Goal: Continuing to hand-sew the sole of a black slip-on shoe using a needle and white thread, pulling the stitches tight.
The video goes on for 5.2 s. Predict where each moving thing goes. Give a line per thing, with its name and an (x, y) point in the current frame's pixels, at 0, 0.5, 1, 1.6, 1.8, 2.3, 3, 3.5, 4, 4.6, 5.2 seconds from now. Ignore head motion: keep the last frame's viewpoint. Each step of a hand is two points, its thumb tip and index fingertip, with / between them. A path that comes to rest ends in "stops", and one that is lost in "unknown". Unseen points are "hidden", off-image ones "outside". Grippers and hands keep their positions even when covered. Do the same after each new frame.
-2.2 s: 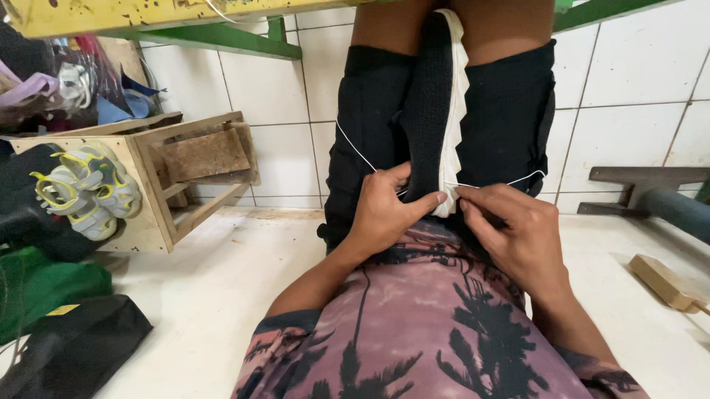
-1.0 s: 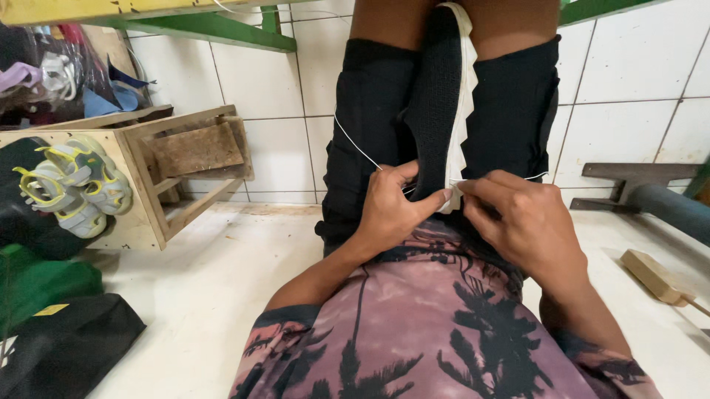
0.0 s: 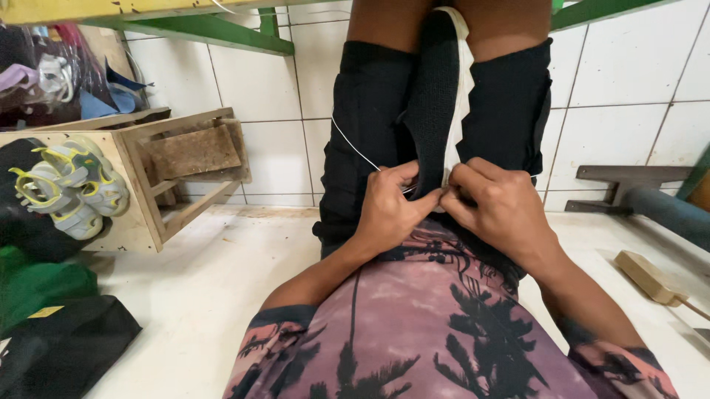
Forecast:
black slip-on shoe with white sole: (439, 111) (443, 110) (446, 111) (444, 109) (446, 109) (438, 125) (433, 121) (431, 119) (426, 123) (428, 116) (428, 117)
white thread: (356, 149) (354, 148) (362, 149) (369, 142) (364, 147) (360, 147) (357, 146) (356, 145) (498, 177) (393, 171) (394, 168)
metal sewing needle: (442, 181) (435, 179) (439, 176) (440, 177) (478, 172) (476, 177) (473, 186) (459, 166) hidden hidden hidden
left hand: (443, 194)/(440, 182) (416, 176)/(423, 166) (430, 174)/(428, 182) (436, 184)/(436, 187) (446, 178)/(448, 177) (470, 193)/(446, 183) (451, 188)/(439, 154) (449, 188)/(441, 161) (421, 157)/(385, 181) (388, 150)/(385, 180) (403, 181)/(424, 158)
right hand: (451, 187)/(458, 190) (478, 191)/(477, 185) (478, 186)/(491, 186) (479, 184)/(477, 182) (480, 181)/(485, 183) (492, 182)/(475, 185) (488, 187)/(480, 195) (467, 174)/(459, 168) (671, 187)/(672, 187) (430, 202)/(468, 190) (432, 228)/(433, 215)

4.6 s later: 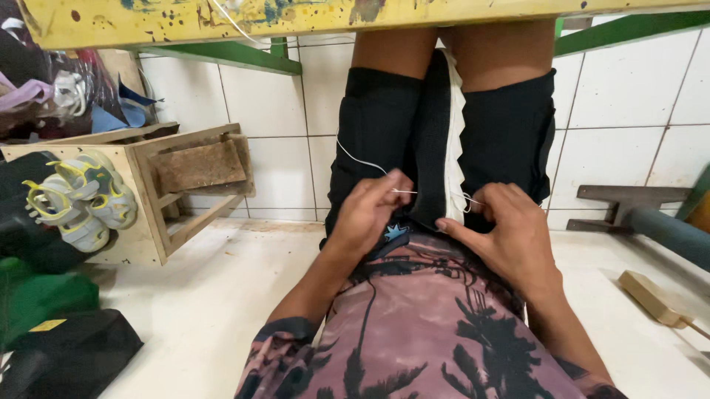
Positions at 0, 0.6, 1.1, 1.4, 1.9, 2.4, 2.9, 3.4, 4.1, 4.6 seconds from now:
white thread: (404, 192) (405, 188) (369, 160) (368, 161) (374, 155) (492, 187) (493, 188) (491, 187) (504, 179) (501, 170)
metal sewing needle: hidden hidden hidden hidden (477, 201) (463, 208) (461, 206) (458, 205) (458, 206) hidden
left hand: (399, 171)/(395, 199) (412, 200)/(433, 178) (434, 199)/(436, 198) (441, 200)/(438, 200) (424, 178)/(405, 195) (453, 215)/(430, 213) (449, 219)/(439, 211) (451, 216)/(438, 210) (455, 215)/(447, 206) (457, 214)/(450, 205)
right hand: (440, 222)/(477, 211) (444, 249)/(444, 236) (448, 233)/(470, 219) (450, 236)/(473, 221) (480, 235)/(478, 200) (478, 230)/(468, 209) (472, 219)/(461, 213) (472, 219)/(460, 209) (475, 221)/(460, 210) (464, 211)/(467, 211)

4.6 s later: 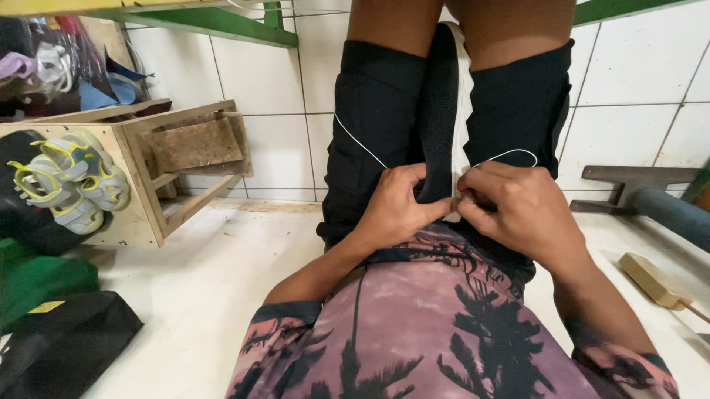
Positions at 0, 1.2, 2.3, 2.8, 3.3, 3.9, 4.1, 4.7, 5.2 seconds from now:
white thread: (508, 153) (426, 179) (510, 185) (496, 189) (495, 195) (495, 157) (503, 158) (507, 195) (510, 187)
metal sewing needle: hidden (439, 176) (550, 183) (501, 191) hidden hidden hidden hidden hidden
left hand: (459, 200)/(452, 190) (435, 181)/(425, 194) (471, 206)/(425, 202) (465, 191)/(450, 176) (460, 189)/(450, 172) (459, 189)/(457, 171) (458, 187)/(458, 169) (443, 165)/(439, 180) (447, 161)/(419, 193)
right hand: (467, 196)/(470, 196) (490, 194)/(503, 191) (550, 182)/(559, 168) (517, 190)/(506, 197) (515, 244)/(500, 191) (483, 171)/(473, 169) (486, 172)/(471, 171) (569, 216)/(561, 222) (552, 197)/(578, 146)

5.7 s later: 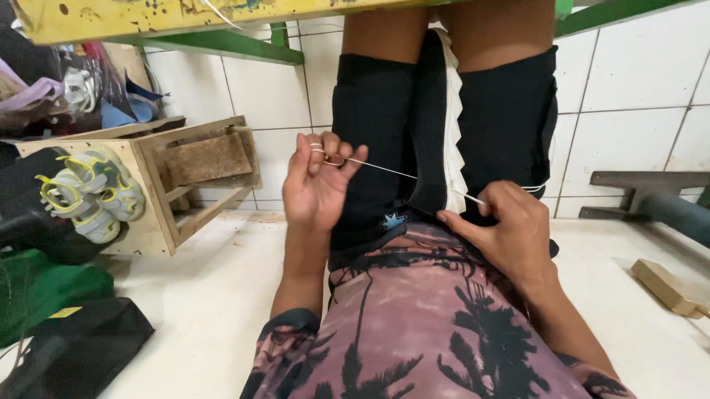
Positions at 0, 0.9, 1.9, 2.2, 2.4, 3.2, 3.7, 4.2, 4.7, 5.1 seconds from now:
white thread: (383, 168) (496, 189) (509, 184) (403, 156) (407, 160) (519, 179) (515, 180) (495, 181) (529, 181) (529, 180)
left hand: (306, 137)/(318, 170) (425, 200)/(434, 198) (429, 197)/(421, 203) (408, 166)/(410, 162) (428, 184)/(427, 167) (445, 192)/(442, 189) (449, 193)/(446, 188) (423, 177)/(416, 157) (443, 213)/(437, 198) (446, 212)/(438, 204)
right hand: (442, 215)/(484, 216) (510, 215)/(511, 168) (448, 225)/(477, 231) (447, 223)/(475, 224) (450, 224)/(479, 223) (448, 225)/(475, 224) (445, 225)/(474, 223) (557, 180)/(554, 152) (467, 223)/(456, 205) (462, 213)/(455, 207)

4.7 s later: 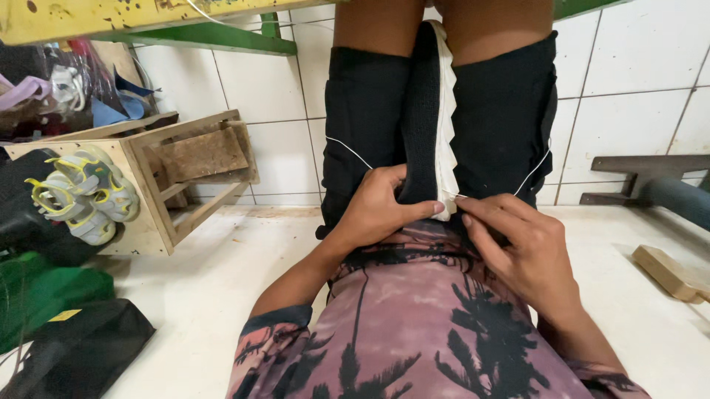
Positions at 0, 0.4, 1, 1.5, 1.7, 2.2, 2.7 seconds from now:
white thread: (530, 174) (530, 173) (531, 170) (531, 168) (530, 168) (529, 166) (400, 167)
metal sewing needle: (455, 197) (455, 195) (454, 194) (453, 193) (452, 191) (442, 188) (433, 185)
left hand: (441, 208)/(434, 192) (444, 207)/(436, 198) (440, 206)/(432, 199) (440, 205)/(431, 198) (442, 204)/(433, 199) (446, 200)/(438, 197) (413, 178)/(416, 172)
right hand: (465, 220)/(454, 201) (460, 209)/(453, 202) (466, 206)/(455, 199) (465, 203)/(454, 197) (460, 202)/(455, 196) (452, 195)/(460, 196) (492, 193)/(495, 190)

